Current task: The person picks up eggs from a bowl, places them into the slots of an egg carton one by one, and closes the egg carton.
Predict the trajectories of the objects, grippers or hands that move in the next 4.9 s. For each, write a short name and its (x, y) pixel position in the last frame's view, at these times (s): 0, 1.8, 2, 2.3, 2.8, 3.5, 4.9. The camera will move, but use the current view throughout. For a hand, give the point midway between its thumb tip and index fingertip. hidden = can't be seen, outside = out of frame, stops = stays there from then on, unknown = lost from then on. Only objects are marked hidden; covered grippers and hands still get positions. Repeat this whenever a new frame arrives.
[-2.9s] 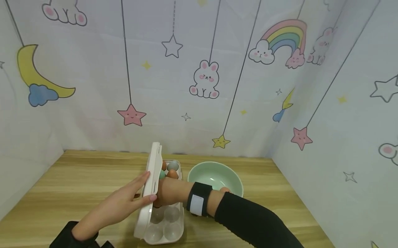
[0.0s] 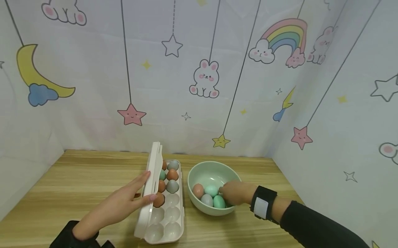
brown egg: (225, 196) (204, 180) (201, 179) (189, 178) (172, 185) (171, 198) (171, 199)
right hand: (221, 197) (205, 181) (198, 179) (186, 179) (170, 183) (167, 196) (166, 197)

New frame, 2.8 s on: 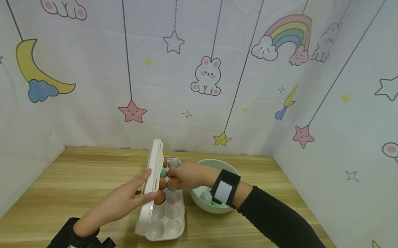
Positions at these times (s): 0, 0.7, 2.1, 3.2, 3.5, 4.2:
brown egg: (173, 183) (172, 196) stops
brown egg: (209, 183) (209, 183) (209, 183) (209, 183) (214, 175) (212, 177)
right hand: (171, 181) (168, 194) (167, 195) (200, 169) (204, 170) (206, 174)

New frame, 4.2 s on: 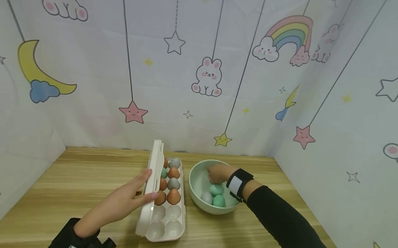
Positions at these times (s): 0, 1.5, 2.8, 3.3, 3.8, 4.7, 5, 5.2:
brown egg: (213, 178) (199, 171) (159, 203) (156, 215) (156, 215) (157, 214) stops
right hand: (206, 175) (191, 170) (161, 202) (153, 212) (152, 211) (153, 211) (150, 210) (154, 208)

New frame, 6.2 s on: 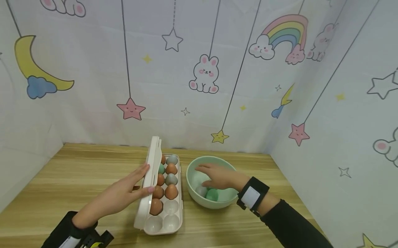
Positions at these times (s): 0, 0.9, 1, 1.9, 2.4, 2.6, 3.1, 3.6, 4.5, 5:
pale mint egg: hidden (209, 184) (210, 182) (211, 174) (202, 171) (196, 172) (182, 183) (171, 201) (170, 207) (171, 207)
right hand: (195, 175) (205, 183) (205, 183) (205, 174) (197, 170) (191, 172) (178, 182) (168, 198) (166, 206) (166, 206)

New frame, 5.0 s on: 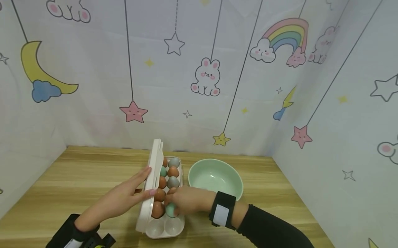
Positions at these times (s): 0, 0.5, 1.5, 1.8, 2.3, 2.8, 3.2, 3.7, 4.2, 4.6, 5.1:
green egg: (214, 199) (214, 199) (214, 199) (214, 199) (214, 198) (214, 197) (214, 192) (212, 183) (197, 180) (181, 189) (165, 209)
right hand: (167, 209) (170, 205) (195, 181) (202, 185) (207, 195) (209, 197) (208, 193) (206, 184) (191, 180) (175, 189) (160, 208)

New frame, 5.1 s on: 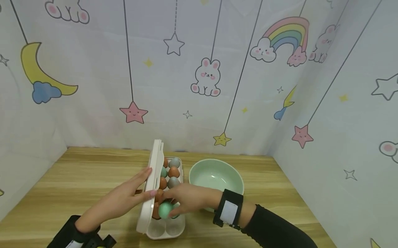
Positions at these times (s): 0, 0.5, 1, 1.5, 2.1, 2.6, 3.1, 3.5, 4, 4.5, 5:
green egg: (166, 210) (155, 222) (156, 226) stops
right hand: (161, 209) (151, 220) (152, 225) (153, 227) (152, 223) (166, 202) (185, 185) (195, 186) (196, 191) (203, 195) (203, 193)

